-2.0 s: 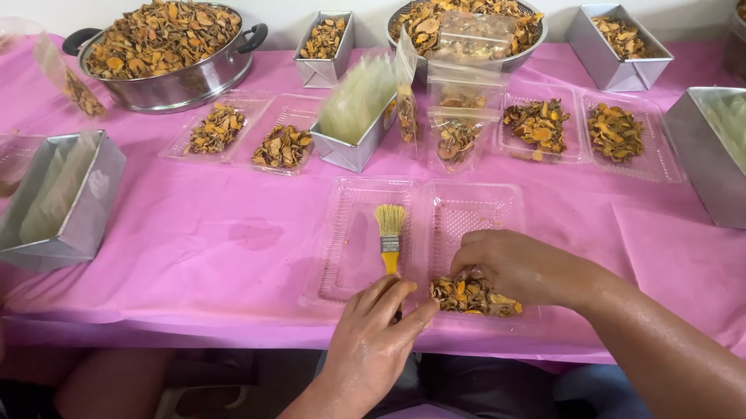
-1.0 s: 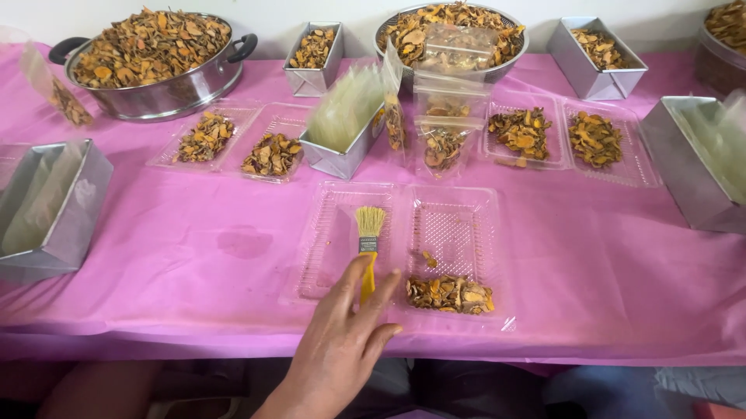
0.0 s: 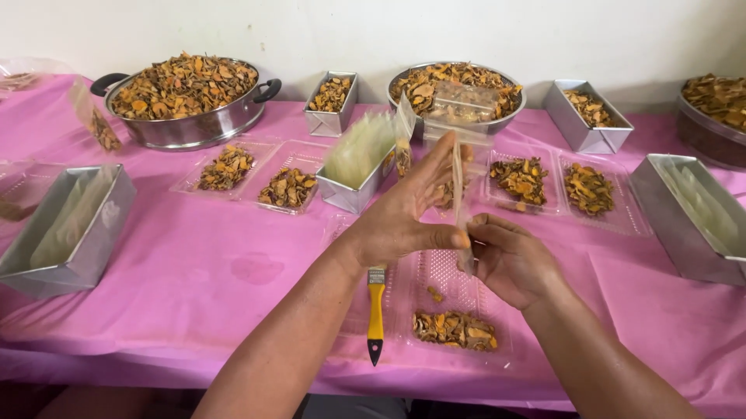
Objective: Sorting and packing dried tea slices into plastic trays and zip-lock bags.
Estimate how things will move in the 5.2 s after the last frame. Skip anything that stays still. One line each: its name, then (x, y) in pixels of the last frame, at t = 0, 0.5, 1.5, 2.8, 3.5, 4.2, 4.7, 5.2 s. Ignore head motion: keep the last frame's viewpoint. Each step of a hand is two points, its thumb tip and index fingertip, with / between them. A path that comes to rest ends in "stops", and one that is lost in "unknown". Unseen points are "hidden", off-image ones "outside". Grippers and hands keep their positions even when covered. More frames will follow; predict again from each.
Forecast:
clear zip-lock bag: (462, 204) (454, 188) (470, 207) (459, 211) (466, 231) (445, 217) (440, 212) (447, 194)
left hand: (472, 250)/(453, 131) (456, 233)/(454, 148) (463, 244)/(480, 157) (438, 235)/(443, 170) (471, 275)/(476, 179) (432, 245)/(447, 179) (437, 250)/(453, 176) (451, 241)/(463, 159)
right hand: (473, 228)/(471, 231) (481, 182)/(471, 164) (460, 215)/(443, 205) (484, 231)/(458, 207) (464, 244)/(438, 226) (452, 295)/(437, 288) (464, 275)/(461, 268) (486, 194)/(480, 159)

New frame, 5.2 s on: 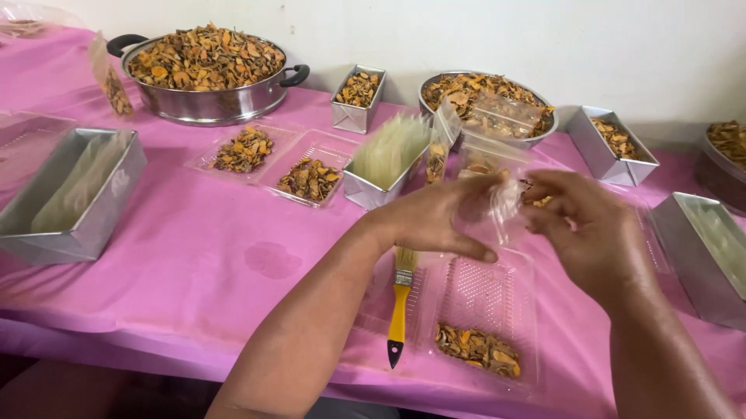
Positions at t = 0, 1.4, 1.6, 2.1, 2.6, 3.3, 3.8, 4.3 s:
clear zip-lock bag: (494, 209) (467, 176) (480, 185) (480, 185) (473, 237) (465, 246) stops
yellow-handled paintbrush: (401, 298) (448, 257) (456, 247) (405, 280) (365, 293) stops
bunch of dried orange tea slices: (478, 349) (478, 349) (478, 349) (478, 349) (478, 349) (471, 321) stops
left hand: (499, 260)/(511, 175) (485, 194)/(475, 123) (500, 222)/(485, 140) (483, 233)/(473, 141) (460, 266)/(484, 199) (454, 274)/(478, 209) (446, 277)/(469, 209) (470, 281)/(474, 210)
right hand: (531, 214)/(530, 177) (498, 282)/(493, 265) (490, 261)/(479, 246) (422, 315)/(409, 299) (517, 329)/(488, 307) (492, 328)/(459, 308) (511, 265)/(503, 248) (479, 239)/(486, 225)

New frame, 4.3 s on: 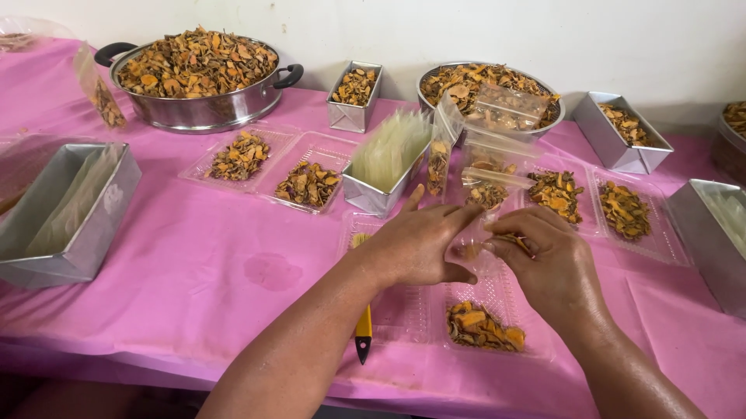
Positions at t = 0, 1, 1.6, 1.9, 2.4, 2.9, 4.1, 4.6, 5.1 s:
clear zip-lock bag: (469, 247) (467, 261) (455, 228) (451, 232) (457, 244) (468, 246) (449, 271) (465, 245) (471, 240)
bunch of dried orange tea slices: (484, 327) (484, 327) (484, 327) (474, 327) (496, 305) (474, 251) (428, 290) (446, 265) (446, 245)
left hand: (478, 286)/(479, 210) (482, 276)/(511, 249) (467, 255)/(481, 202) (444, 260)/(459, 206) (446, 279)/(464, 209) (464, 287)/(473, 226) (478, 284)/(507, 248) (482, 277)/(496, 225) (465, 276)/(474, 209)
right hand: (486, 240)/(493, 226) (506, 289)/(476, 274) (521, 244)/(493, 224) (480, 330)/(453, 308) (502, 293)/(488, 280) (479, 255)/(486, 229) (481, 297)/(500, 300) (499, 263)/(480, 241) (514, 336)/(497, 336)

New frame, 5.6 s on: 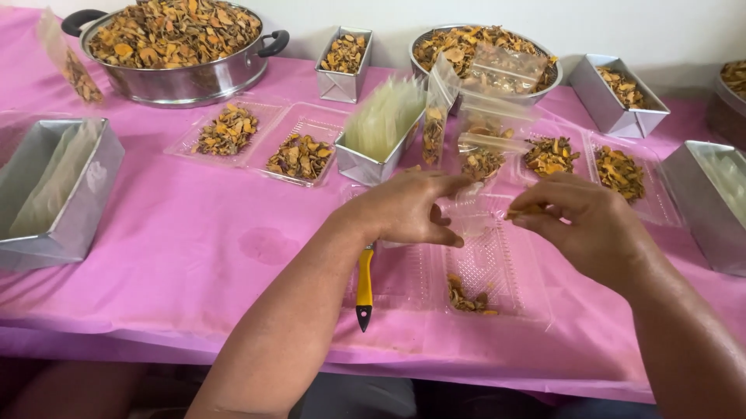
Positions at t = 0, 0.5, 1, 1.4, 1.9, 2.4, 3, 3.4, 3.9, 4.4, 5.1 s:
clear zip-lock bag: (466, 212) (467, 199) (435, 168) (457, 176) (469, 205) (470, 213) (467, 211) (465, 205) (433, 215) (438, 229) (449, 219)
bunch of dried orange tea slices: (443, 215) (451, 210) (434, 185) (445, 190) (455, 203) (453, 210) (461, 201) (466, 188) (432, 192) (433, 209) (446, 199)
left hand: (463, 246)/(477, 178) (479, 233)/(483, 168) (417, 149)/(466, 118) (467, 206)/(478, 132) (474, 244)/(486, 164) (471, 258)/(490, 178) (483, 244)/(485, 176) (477, 236)/(481, 170) (443, 246)/(449, 182) (442, 261)/(451, 194) (465, 245)/(464, 188)
right hand: (513, 219)/(508, 214) (498, 180)/(492, 171) (466, 308)/(447, 284) (457, 305)/(448, 288) (470, 310)/(456, 293) (512, 260)/(499, 242) (491, 199)/(484, 190) (484, 298)/(460, 283) (475, 332)/(443, 323) (494, 286)/(474, 298) (493, 211)/(472, 199)

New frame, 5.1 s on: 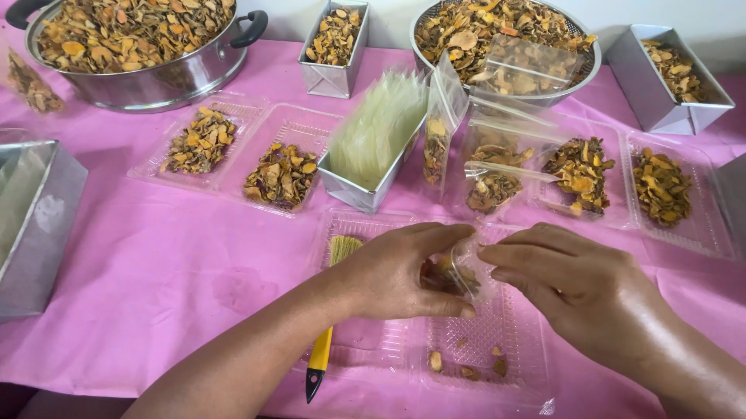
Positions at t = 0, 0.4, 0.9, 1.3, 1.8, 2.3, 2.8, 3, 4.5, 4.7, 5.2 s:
clear zip-lock bag: (452, 274) (453, 275) (430, 241) (434, 260) (440, 267) (435, 268) (440, 275) (444, 280) (433, 254) (436, 262) (438, 273)
bunch of dried orange tea slices: (445, 276) (449, 278) (425, 246) (428, 262) (431, 270) (429, 271) (432, 278) (435, 282) (428, 257) (432, 267) (434, 275)
left hand: (469, 315)/(472, 228) (467, 320)/(479, 222) (436, 286)/(443, 188) (444, 301)/(457, 205) (447, 308)/(456, 215) (448, 314)/(457, 219) (448, 321)/(462, 226) (450, 325)/(466, 228) (438, 297)/(451, 203) (438, 308)/(454, 211) (443, 321)/(467, 225)
right hand: (506, 274)/(480, 258) (513, 263)/(507, 247) (496, 304)/(449, 290) (449, 364)/(425, 373) (432, 377)/(435, 381) (437, 391)/(433, 380) (511, 357)/(476, 349) (507, 283)/(482, 269) (485, 356)/(467, 374) (517, 314)/(503, 322) (484, 261)/(454, 253)

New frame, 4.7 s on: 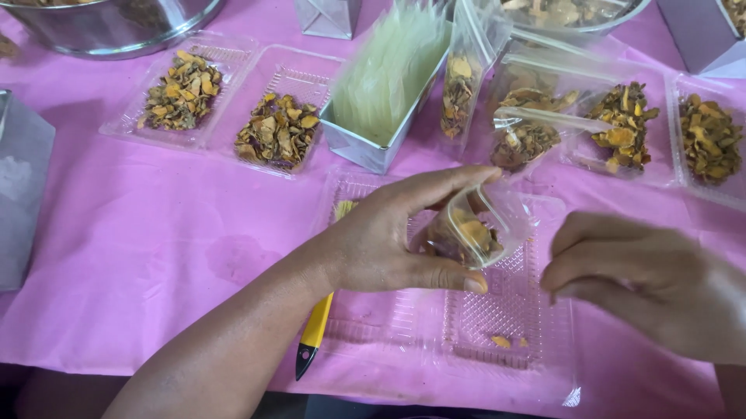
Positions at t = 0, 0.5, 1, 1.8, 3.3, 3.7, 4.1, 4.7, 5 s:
clear zip-lock bag: (469, 233) (471, 245) (416, 202) (462, 203) (477, 228) (478, 225) (476, 219) stops
bunch of dried orange tea slices: (464, 239) (466, 248) (418, 225) (456, 204) (470, 229) (471, 227) (468, 222) stops
left hand: (472, 287)/(491, 170) (479, 303)/(506, 188) (389, 210)/(454, 111) (462, 260)/(480, 141) (480, 291)/(491, 160) (484, 291)/(498, 153) (483, 288)/(493, 151) stops
right hand: (560, 291)/(542, 299) (536, 233)/(497, 223) (518, 378)/(470, 357) (523, 338)/(497, 325) (538, 307)/(538, 319) (555, 311)/(549, 306) (540, 303)/(539, 303) (557, 316)/(555, 328) (564, 318)/(554, 313)

